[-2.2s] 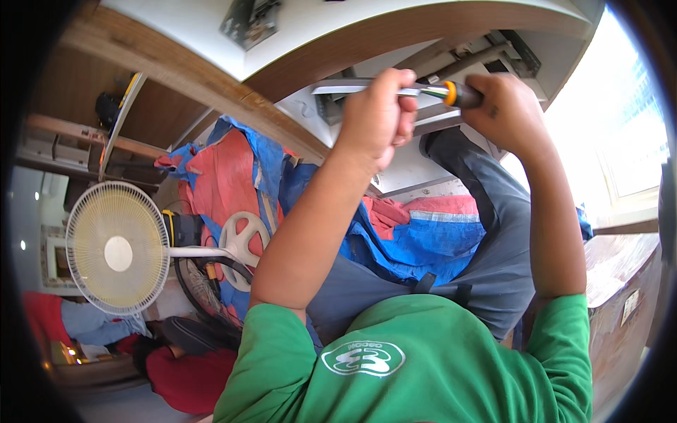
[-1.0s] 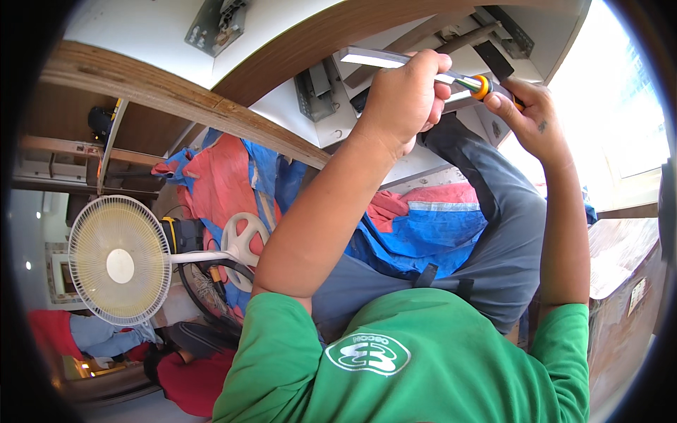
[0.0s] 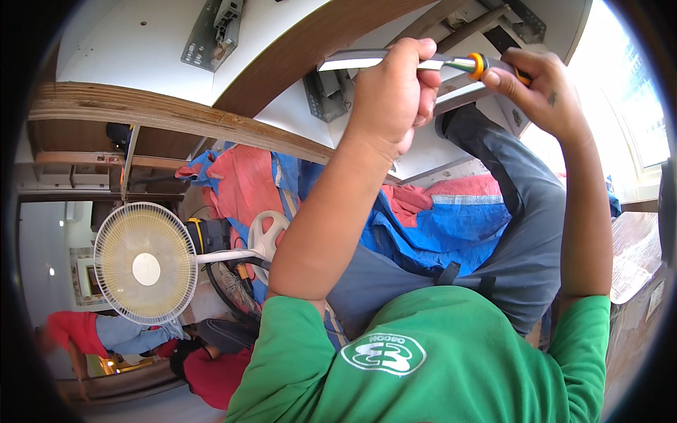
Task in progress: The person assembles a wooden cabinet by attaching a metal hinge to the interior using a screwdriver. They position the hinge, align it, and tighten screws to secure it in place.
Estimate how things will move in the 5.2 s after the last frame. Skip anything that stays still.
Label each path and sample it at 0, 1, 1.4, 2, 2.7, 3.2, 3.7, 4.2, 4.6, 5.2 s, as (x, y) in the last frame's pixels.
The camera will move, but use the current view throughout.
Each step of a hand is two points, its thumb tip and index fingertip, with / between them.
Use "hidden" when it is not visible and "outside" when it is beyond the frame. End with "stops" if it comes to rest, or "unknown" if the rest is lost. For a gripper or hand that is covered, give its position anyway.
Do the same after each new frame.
chisel with black and orange handle: (453, 63) (457, 62) (436, 63) (441, 66) (408, 75) (444, 80) (438, 80) (426, 80) (439, 68) (424, 75)
left hand: (430, 37)/(436, 75) (430, 40)/(436, 80) (411, 40)/(419, 81) (401, 45)/(406, 88) (378, 53)/(387, 92) (416, 58)/(417, 97) (408, 55)/(413, 95) (386, 57)/(392, 99) (400, 47)/(407, 91) (394, 50)/(399, 93)
right hand: (489, 84)/(515, 85) (487, 80)/(517, 82) (475, 74)/(518, 81) (469, 82)/(511, 87) (448, 89)/(495, 89) (475, 97)/(508, 105) (467, 97)/(506, 101) (461, 99)/(506, 100) (465, 85)/(513, 92) (456, 87)/(503, 93)

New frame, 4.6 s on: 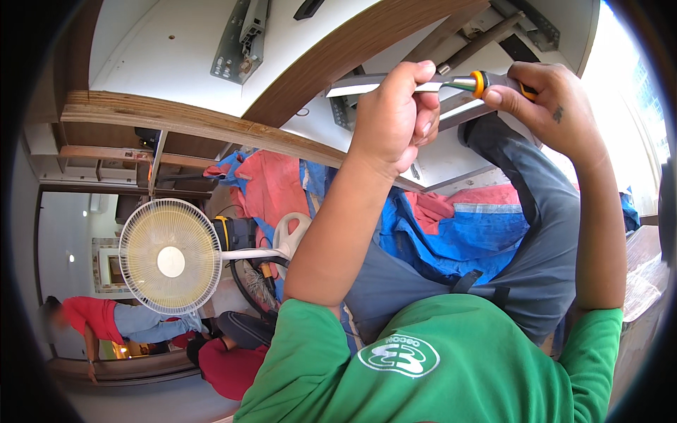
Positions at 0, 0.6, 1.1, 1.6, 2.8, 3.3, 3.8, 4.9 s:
chisel with black and orange handle: (452, 81) (439, 89) (443, 83) (424, 92) (427, 95) (407, 105) (423, 101) (408, 97)
left hand: (414, 63)/(421, 106) (408, 65)/(414, 107) (398, 65)/(407, 105) (395, 71)/(402, 110) (390, 78)/(395, 120) (381, 83)/(386, 121) (376, 83)/(379, 123) (379, 78)/(385, 116)
right hand: (477, 98)/(526, 103) (469, 99)/(517, 105) (464, 99)/(510, 103) (459, 105)/(506, 103) (450, 109)/(502, 113) (446, 115)/(497, 117) (448, 112)/(503, 119) (452, 107)/(496, 109)

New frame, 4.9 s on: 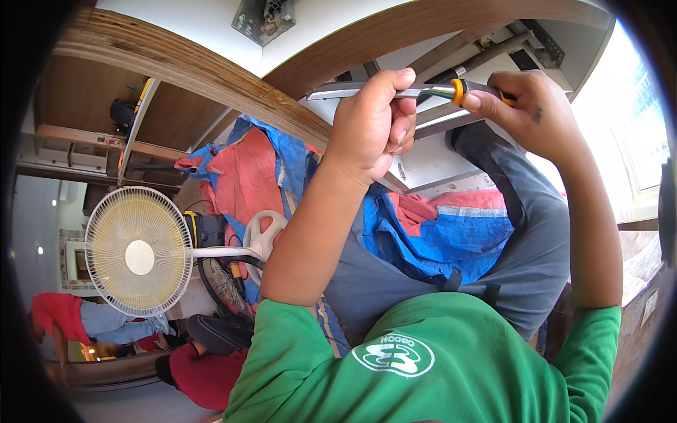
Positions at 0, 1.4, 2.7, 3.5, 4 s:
left hand: (409, 66)/(411, 104) (411, 73)/(413, 109) (404, 71)/(403, 109) (390, 77)/(388, 115) (399, 72)/(399, 110)
right hand: (472, 105)/(507, 113) (470, 111)/(506, 123) (464, 108)/(501, 113) (455, 112)/(510, 119) (460, 106)/(507, 116)

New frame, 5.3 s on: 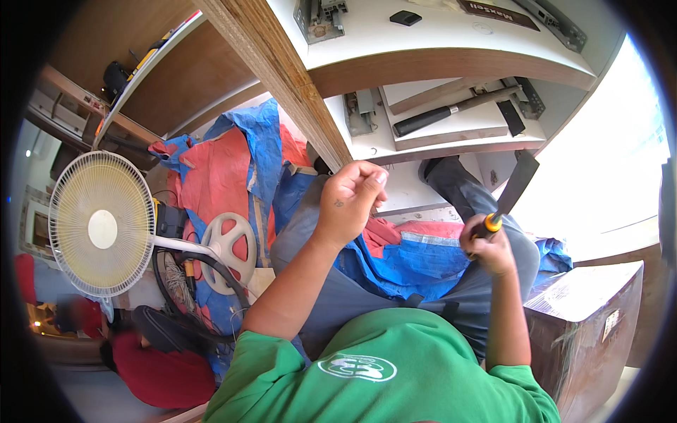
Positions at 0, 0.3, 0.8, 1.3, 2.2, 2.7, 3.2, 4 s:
chisel with black and orange handle: (500, 213) (472, 234) (472, 227) (454, 234) (451, 235) (437, 229) (432, 221) (410, 211)
left hand: (381, 176)/(386, 174) (384, 179)/(382, 160) (395, 177)/(397, 177) (366, 91)/(382, 78) (351, 133)/(370, 136) (346, 105)/(282, 88) (337, 102)/(295, 84) (337, 99)/(297, 83)
right hand: (473, 240)/(468, 239) (440, 252)/(444, 252) (444, 244)/(446, 247) (434, 255)/(440, 256) (434, 255)/(441, 257) (427, 250)/(432, 244) (426, 242)/(432, 233) (426, 246)/(431, 234)

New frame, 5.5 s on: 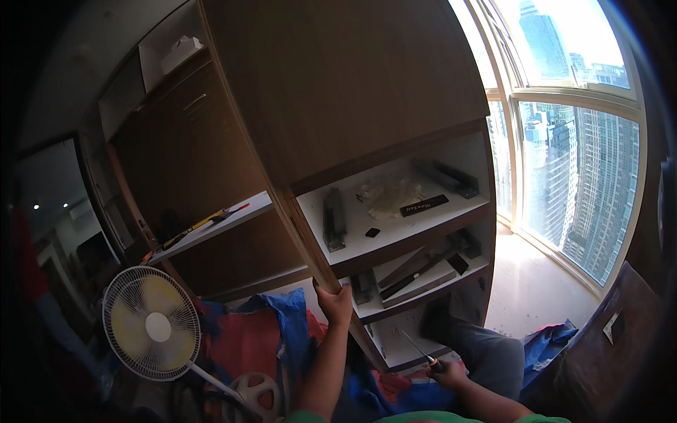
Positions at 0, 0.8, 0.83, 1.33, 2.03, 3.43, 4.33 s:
chisel with black and orange handle: (427, 357) (440, 352) (439, 352) (451, 347) (455, 347) (452, 347) (457, 346)
left hand: (345, 283)/(318, 273) (317, 387)/(305, 389) (318, 386)/(305, 387) (322, 385)/(309, 381) (303, 210)/(322, 198) (443, 140)/(440, 135) (386, 164)/(393, 157)
right hand: (427, 375)/(434, 366) (431, 368)/(434, 371) (431, 367)/(435, 371) (438, 364)/(441, 366) (442, 364)/(446, 364) stops

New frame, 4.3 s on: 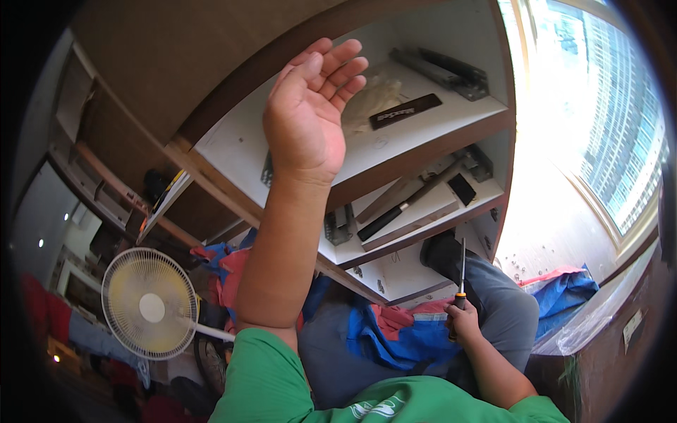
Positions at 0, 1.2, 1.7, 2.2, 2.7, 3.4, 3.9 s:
left hand: (309, 58)/(328, 45) (208, 134)/(190, 136) (210, 132)/(186, 144) (218, 118)/(158, 115) (283, 66)/(253, 15) outside outside

